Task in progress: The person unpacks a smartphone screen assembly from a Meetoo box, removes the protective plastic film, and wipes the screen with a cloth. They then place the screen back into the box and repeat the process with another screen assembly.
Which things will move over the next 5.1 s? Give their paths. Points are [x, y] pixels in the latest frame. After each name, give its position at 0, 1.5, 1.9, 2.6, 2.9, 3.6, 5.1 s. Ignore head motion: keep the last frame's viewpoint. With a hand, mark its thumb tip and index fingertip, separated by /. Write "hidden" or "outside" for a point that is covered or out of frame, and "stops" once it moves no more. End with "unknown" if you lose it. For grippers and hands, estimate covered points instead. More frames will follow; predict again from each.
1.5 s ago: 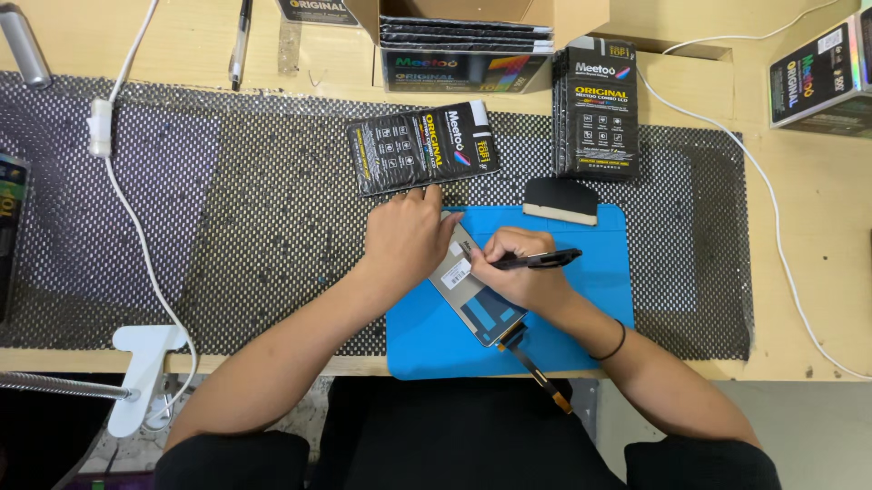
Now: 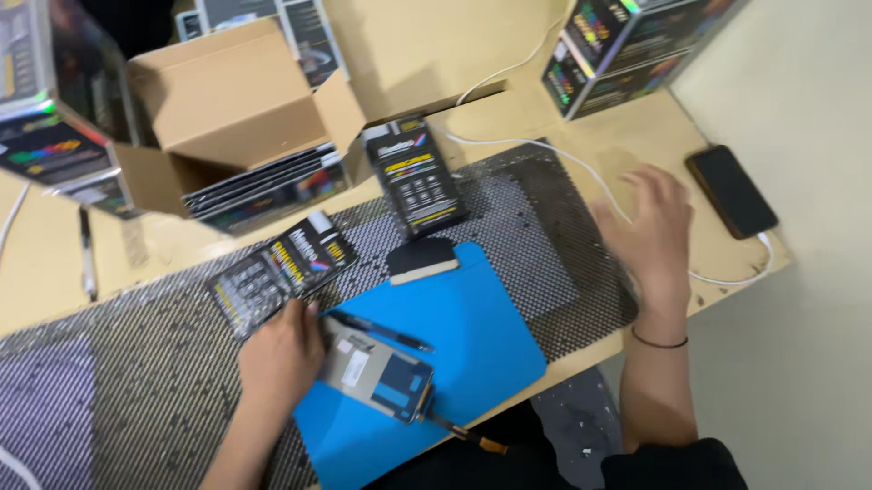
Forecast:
phone screen assembly with flex cable: [373, 370] [346, 365] [343, 364] [340, 363] [339, 361] [347, 333] [402, 186]
black Meetoo screen pouch: [282, 271] [282, 271] [282, 271] [282, 271] [282, 271] [285, 253] [327, 286]
left hand: [315, 309]/[303, 328] [309, 308]/[294, 319] [310, 305]/[291, 321] [309, 303]/[292, 317] [301, 300]/[289, 318] [279, 284]/[236, 244] [332, 325]/[279, 265]
right hand: [598, 204]/[620, 180] [338, 372]/[348, 323] [334, 395]/[394, 343] [330, 418]/[360, 335] [336, 401]/[362, 337] [349, 316]/[325, 294] [410, 203]/[472, 141]

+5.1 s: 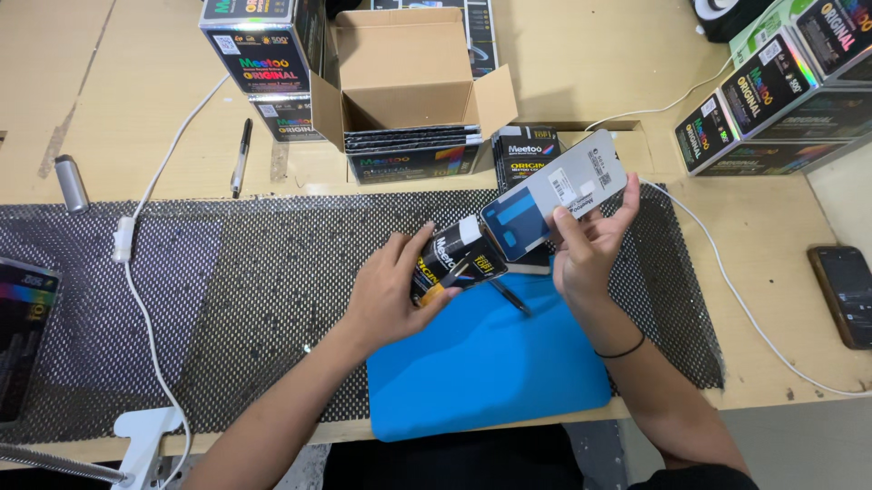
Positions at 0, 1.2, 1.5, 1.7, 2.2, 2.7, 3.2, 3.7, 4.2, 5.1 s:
black Meetoo screen pouch: [451, 261] [457, 257] [443, 250] [420, 113] [441, 128] [410, 123] stops
black Meetoo screen pouch: [526, 154] [526, 154] [526, 154] [526, 154] [526, 154] [538, 177] [541, 163] [444, 259] [439, 266] [370, 211]
left hand: [456, 294]/[433, 226] [464, 300]/[431, 219] [411, 241]/[422, 229] [354, 144]/[368, 123] [413, 135]/[419, 122] [437, 262]/[432, 257] [448, 276]/[432, 217] [458, 298]/[423, 230] [435, 305]/[471, 259] [471, 307]/[472, 266]
right hand: [560, 211]/[639, 174] [484, 269]/[494, 241] [498, 262]/[514, 215] [497, 256]/[505, 223] [555, 199]/[556, 188] [541, 197]/[563, 192] [556, 208]/[581, 195] [493, 312]/[507, 270] [472, 283]/[461, 258] [497, 232]/[502, 213]

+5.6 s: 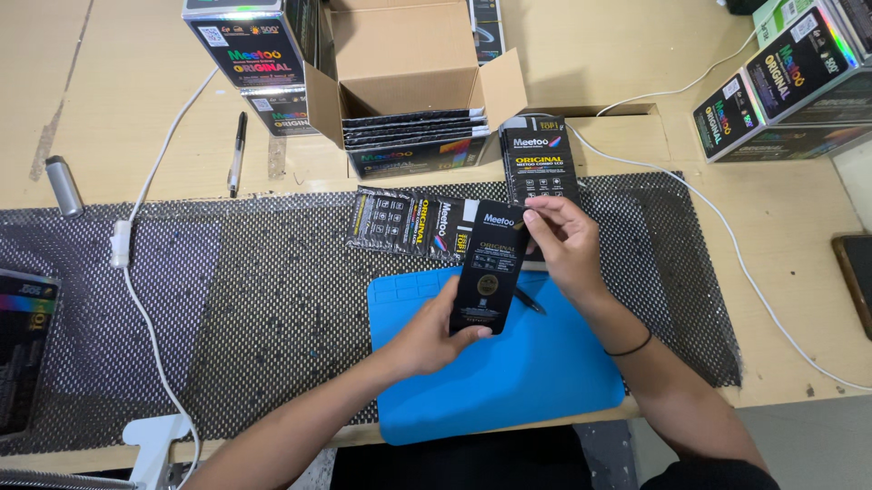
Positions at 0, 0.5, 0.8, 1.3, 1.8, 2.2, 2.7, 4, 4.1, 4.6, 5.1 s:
phone screen assembly with flex cable: [490, 267] [460, 236] [404, 198] [431, 204] [445, 210] [455, 216] [458, 218] [443, 210] [444, 209] [446, 211] [455, 216]
clear printed protective film: [490, 267] [461, 253] [476, 264] [502, 261] [504, 264] [502, 269] [501, 271] [498, 262] [497, 263] stops
left hand: [489, 323]/[488, 288] [475, 296]/[459, 262] [445, 266]/[409, 226] [437, 284]/[400, 221] [452, 287]/[422, 220] [458, 291]/[437, 229] [460, 292]/[445, 239] [455, 283]/[432, 230] [455, 284]/[434, 230] [452, 284]/[433, 229] [459, 290]/[443, 237]
right hand: [527, 215]/[525, 203] [483, 272]/[482, 273] [544, 264]/[546, 267] [576, 233]/[575, 234] [568, 230]/[566, 229] [565, 231]/[564, 231] [562, 231]/[562, 232] [560, 228]/[557, 229] stops

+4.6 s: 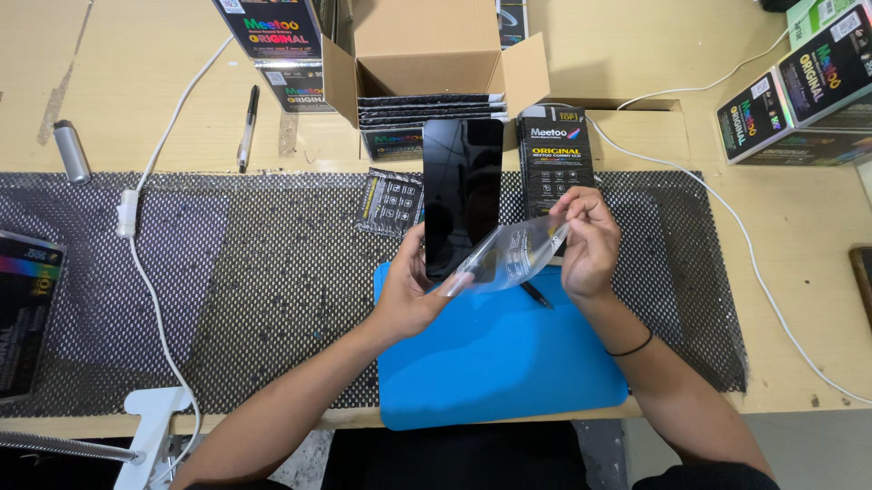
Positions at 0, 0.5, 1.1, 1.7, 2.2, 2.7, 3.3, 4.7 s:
clear printed protective film: [507, 256] [508, 261] [507, 263] [507, 256] [505, 253] [481, 262] [437, 334] [518, 255]
left hand: [463, 273]/[446, 215] [470, 279]/[456, 224] [469, 278]/[459, 227] [469, 273]/[456, 223] [470, 269]/[453, 214] [455, 264]/[426, 198] stops
right hand: [573, 222]/[573, 222] [571, 223]/[569, 223] [568, 225]/[565, 225] [563, 222]/[563, 225] [565, 221]/[563, 223] [530, 311]/[536, 296] [434, 421]/[423, 416] [586, 206]/[583, 208]

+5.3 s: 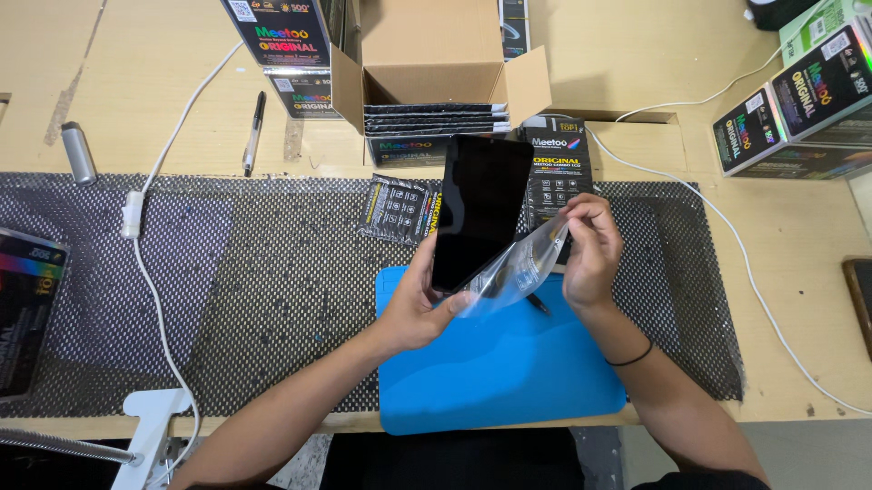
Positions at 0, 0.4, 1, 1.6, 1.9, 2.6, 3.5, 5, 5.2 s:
phone screen assembly with flex cable: [480, 214] [481, 215] [450, 200] [477, 213] [490, 228] [482, 234] [478, 216] [505, 263] [509, 246]
clear printed protective film: [518, 268] [515, 268] [488, 252] [510, 249] [506, 275] [478, 295] [484, 240] [508, 248] [510, 248]
left hand: [464, 292]/[447, 219] [467, 291]/[453, 220] [455, 266]/[426, 201] [458, 268]/[464, 251] [444, 291]/[448, 271] [424, 266]/[425, 221] [426, 238]/[439, 233] [449, 260]/[451, 288] [445, 253]/[465, 253]
right hand: [571, 220]/[569, 220] [566, 221]/[565, 222] [525, 277]/[531, 282] [585, 230]/[585, 232] [600, 248]/[597, 253] [569, 303]/[573, 298] [566, 234]/[566, 244] [585, 216]/[582, 229] [589, 221]/[588, 229]

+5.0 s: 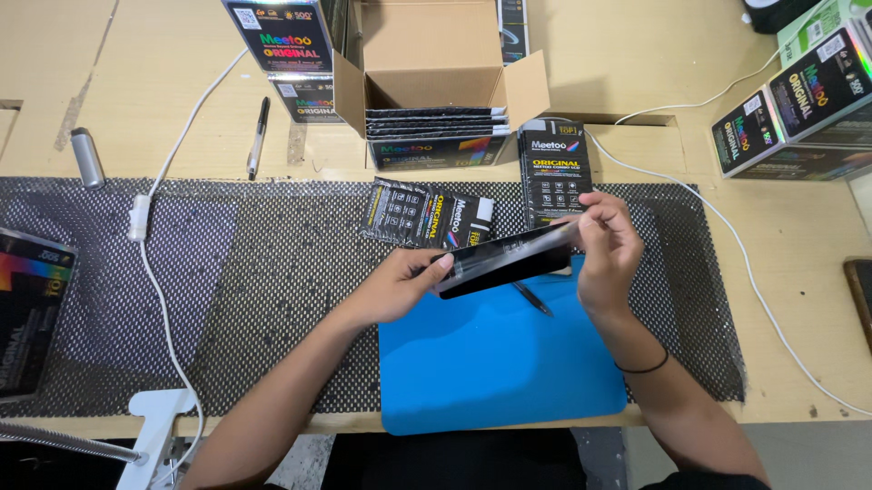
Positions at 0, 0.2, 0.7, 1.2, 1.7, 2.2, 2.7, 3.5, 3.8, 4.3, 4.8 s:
phone screen assembly with flex cable: [505, 263] [509, 245] [499, 229] [490, 216] [492, 215] [495, 222] [484, 231] [504, 276] [469, 236] [496, 220] [504, 222]
clear printed protective film: [508, 248] [511, 248] [501, 226] [490, 216] [492, 215] [495, 222] [484, 231] hidden hidden hidden hidden
left hand: [451, 259]/[452, 288] [446, 253]/[466, 253] [429, 239]/[443, 218] [427, 242]/[445, 223] [439, 254]/[451, 230] [440, 259]/[453, 236] [410, 233]/[432, 225] [486, 301]/[497, 284] [468, 262]/[469, 242] [499, 314]/[499, 311] [480, 306]/[505, 323]
right hand: [584, 216]/[582, 229] [588, 221]/[587, 228] [611, 210]/[602, 224] [504, 265]/[496, 248] [479, 270]/[467, 251] [541, 212]/[532, 197] [552, 222]/[546, 195] [521, 245]/[519, 226] [488, 272]/[478, 262] [512, 259]/[502, 245] [521, 260]/[508, 244]

